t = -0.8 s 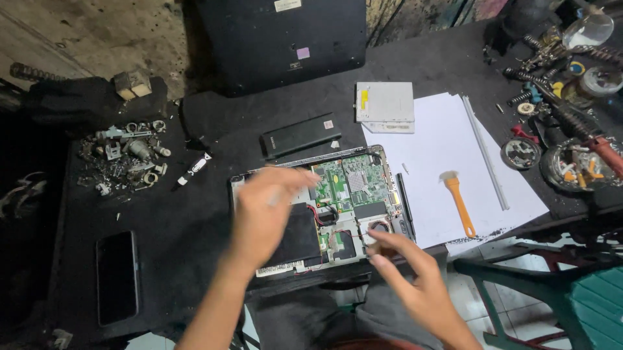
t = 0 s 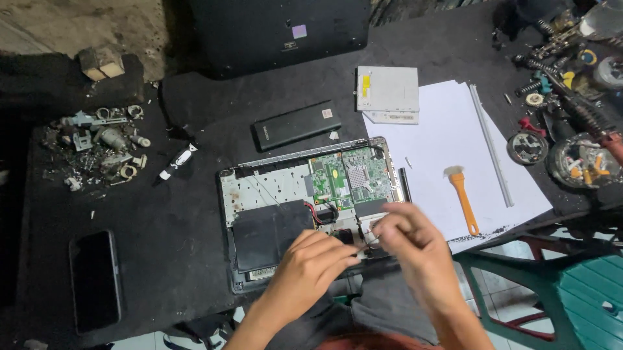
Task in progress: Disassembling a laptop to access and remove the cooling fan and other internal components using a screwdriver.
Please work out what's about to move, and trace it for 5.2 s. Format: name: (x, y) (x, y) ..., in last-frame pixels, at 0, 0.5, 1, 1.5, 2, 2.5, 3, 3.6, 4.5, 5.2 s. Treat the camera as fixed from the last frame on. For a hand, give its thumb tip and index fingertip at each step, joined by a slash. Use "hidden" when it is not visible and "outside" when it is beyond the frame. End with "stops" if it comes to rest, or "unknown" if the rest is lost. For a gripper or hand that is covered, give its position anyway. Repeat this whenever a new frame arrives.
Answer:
thin black laptop cable: (356, 216) (353, 202) (352, 203) (351, 204) (351, 204) (353, 207) (350, 208) (350, 206) (340, 221) (335, 217)
left hand: (357, 263)/(358, 249) (323, 233)/(331, 225) (320, 231)/(331, 224) (319, 231)/(330, 226) (319, 231)/(330, 226) (319, 230)/(329, 225) (320, 230)/(328, 227) (320, 230)/(326, 226) (331, 222)/(336, 218) (329, 226)/(331, 222)
right hand: (385, 231)/(381, 209) (367, 210)/(363, 204) (359, 210)/(355, 204) (358, 207)/(354, 204) (355, 207)/(352, 205) (360, 210)/(356, 206) (357, 212)/(350, 207) (357, 211)/(351, 206) (344, 222)/(349, 207) (343, 226)/(336, 218)

